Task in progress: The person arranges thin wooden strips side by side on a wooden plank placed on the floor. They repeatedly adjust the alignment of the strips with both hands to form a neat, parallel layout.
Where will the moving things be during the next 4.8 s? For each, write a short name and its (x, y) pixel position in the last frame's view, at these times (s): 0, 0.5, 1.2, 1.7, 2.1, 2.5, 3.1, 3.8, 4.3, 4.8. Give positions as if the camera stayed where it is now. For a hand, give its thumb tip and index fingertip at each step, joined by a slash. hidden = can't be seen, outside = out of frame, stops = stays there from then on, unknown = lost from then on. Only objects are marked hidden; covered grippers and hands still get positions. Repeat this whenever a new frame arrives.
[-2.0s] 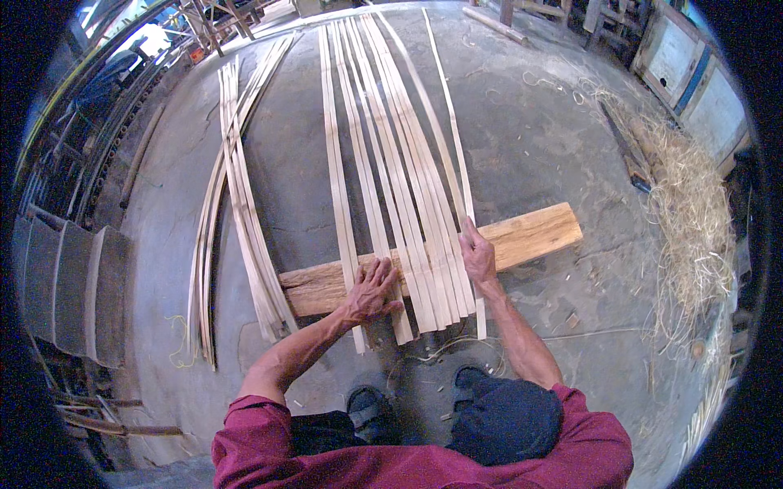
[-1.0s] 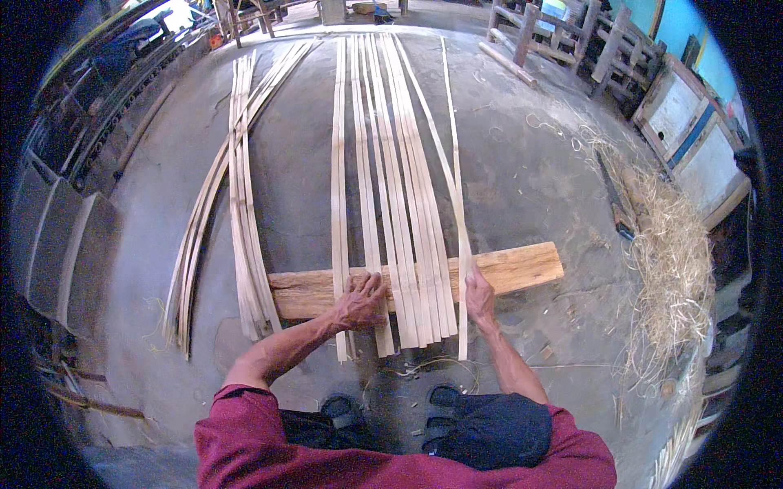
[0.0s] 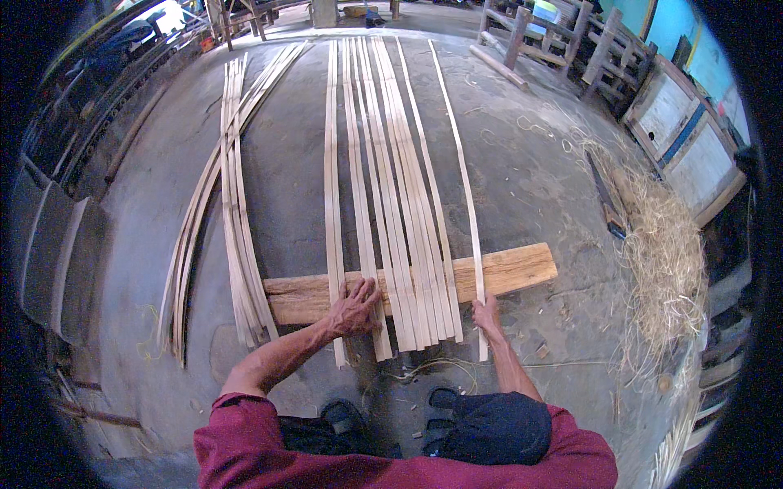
thin pale wooden strip: (465, 171) (445, 124) (357, 176) (368, 181) (365, 187) (367, 187) (370, 189) (364, 188) stops
right hand: (473, 300)/(474, 296) (455, 215)/(458, 199) (378, 267)/(381, 253) (387, 272)/(389, 256) (388, 292)/(394, 278) (393, 291)/(396, 282) (384, 300)/(393, 278) (392, 290)/(397, 269) (395, 295)/(401, 278) (393, 302)/(398, 284)

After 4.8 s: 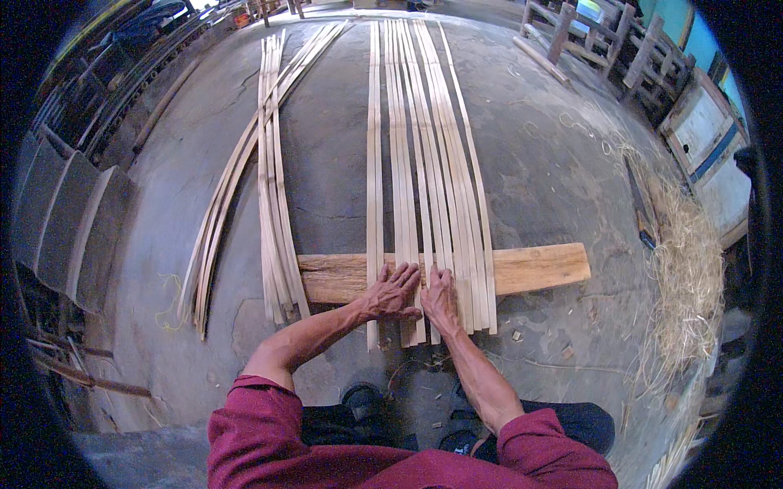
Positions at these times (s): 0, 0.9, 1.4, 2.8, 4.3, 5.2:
thin pale wooden strip: (477, 165) (479, 170) (456, 151) (416, 164) (410, 162) (409, 169)
left hand: (419, 314)/(418, 272) (421, 312)/(416, 265) (420, 311)/(417, 264) (418, 306)/(414, 264) (409, 301)/(408, 300) (399, 338)/(390, 337)
right hand: (429, 288)/(436, 270) (492, 273)/(498, 270) (458, 234)/(462, 227) (420, 268)/(422, 253) (409, 271)/(412, 252) (413, 285)/(420, 271)

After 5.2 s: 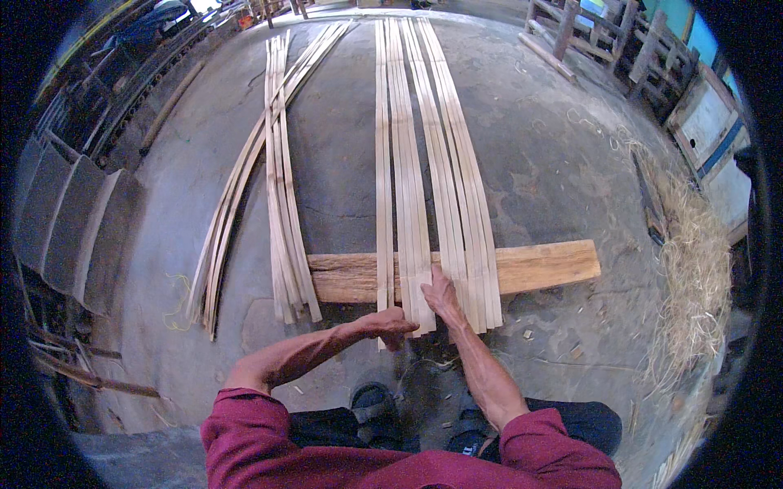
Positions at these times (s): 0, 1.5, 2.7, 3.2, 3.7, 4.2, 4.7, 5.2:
thin pale wooden strip: (475, 164) (475, 164) (475, 164) (478, 167) (485, 168) (464, 149) (432, 164) (431, 167)
left hand: (410, 337)/(401, 336) (425, 313)/(427, 277) (427, 324)/(431, 286) (426, 320)/(434, 286) (426, 321)/(432, 286) (426, 320)/(433, 286) (426, 322)/(432, 284) (426, 319)/(429, 278)
right hand: (424, 284)/(431, 270) (438, 286)/(448, 269) (468, 286)/(475, 277) (480, 277)/(487, 268) (496, 269)/(503, 262) (469, 241)/(472, 229) (435, 259)/(445, 245) (434, 280)/(442, 263)

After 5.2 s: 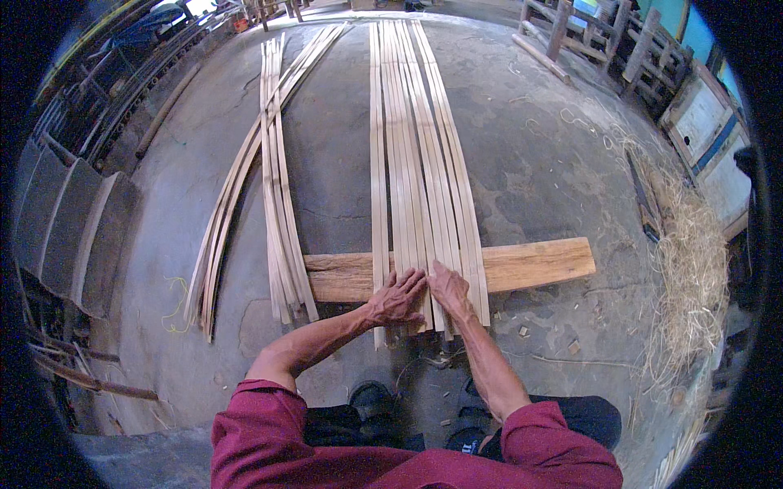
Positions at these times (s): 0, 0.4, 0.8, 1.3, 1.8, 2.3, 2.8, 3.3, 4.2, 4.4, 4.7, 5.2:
left hand: (422, 318)/(425, 278) (422, 318)/(425, 280) (418, 320)/(423, 285) (420, 300)/(426, 280) (438, 249)/(425, 234) (435, 232)/(420, 219) (434, 231)/(421, 218) (414, 247)/(410, 234) (387, 323)/(369, 298) (388, 322)/(371, 302) (384, 326)/(366, 308) (438, 238)/(431, 222)

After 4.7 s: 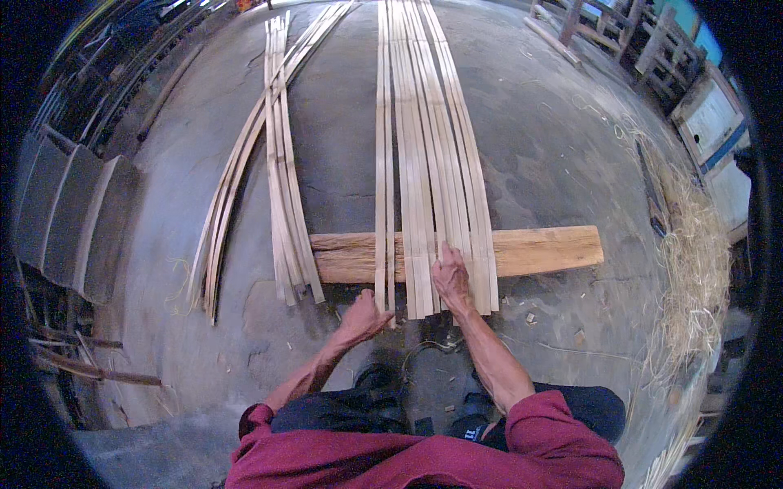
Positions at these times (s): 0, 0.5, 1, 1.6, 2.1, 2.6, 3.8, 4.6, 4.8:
thin pale wooden strip: (389, 149) (386, 147) (386, 147) (386, 147) (386, 147) (390, 135) (431, 127) (431, 140) (430, 141)
thin pale wooden strip: (379, 149) (388, 137) (388, 137) (388, 137) (388, 137) (388, 137) (388, 137) (388, 137) (393, 140)
left hand: (390, 309)/(372, 289) (447, 219)/(440, 202) (443, 207)/(426, 180) (442, 194)/(433, 187) (447, 191)/(437, 180) (398, 251)/(391, 238) (401, 317)/(386, 288) (429, 317)/(429, 288) (427, 316)/(424, 287)
right hand: (439, 263)/(445, 244) (438, 271)/(445, 257) (443, 267)/(452, 246) (442, 269)/(452, 247) (446, 268)/(454, 246) (429, 265)/(432, 252) (440, 229)/(447, 211) (434, 258)/(444, 237) (433, 258)/(442, 239)

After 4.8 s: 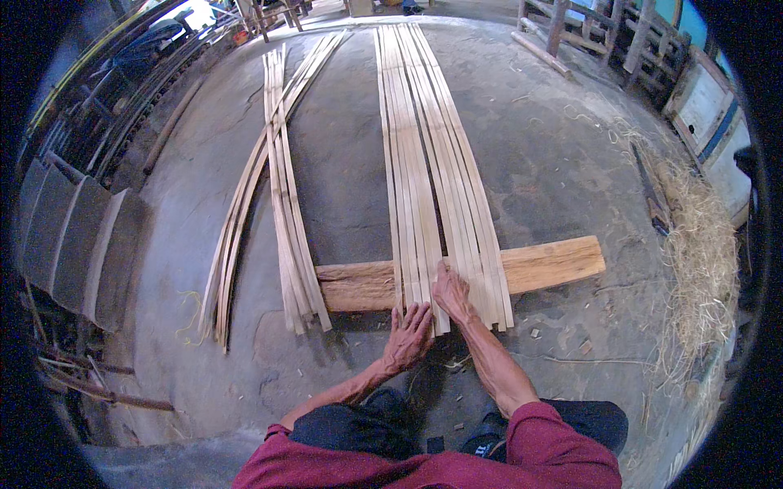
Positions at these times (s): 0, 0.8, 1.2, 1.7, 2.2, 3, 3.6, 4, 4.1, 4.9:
thin pale wooden strip: (389, 171) (388, 177) (418, 154) (433, 166) (429, 171) (431, 181) (431, 172) stops
left hand: (432, 339)/(428, 311) (397, 326)/(393, 319) (399, 323)/(395, 318) (420, 329)/(409, 322) (441, 333)/(437, 290) (439, 321)/(437, 284) (446, 245)/(447, 231) (456, 234)/(446, 228) (458, 230)/(449, 226) (464, 236)/(458, 224)
right hand: (436, 282)/(443, 263) (402, 295)/(405, 283) (423, 237)/(427, 226) (449, 258)/(451, 246) (444, 259)/(447, 243) (438, 269)/(444, 257) (455, 285)/(460, 265) (463, 286)/(469, 266) (465, 286)/(470, 265) (469, 293)/(474, 272)

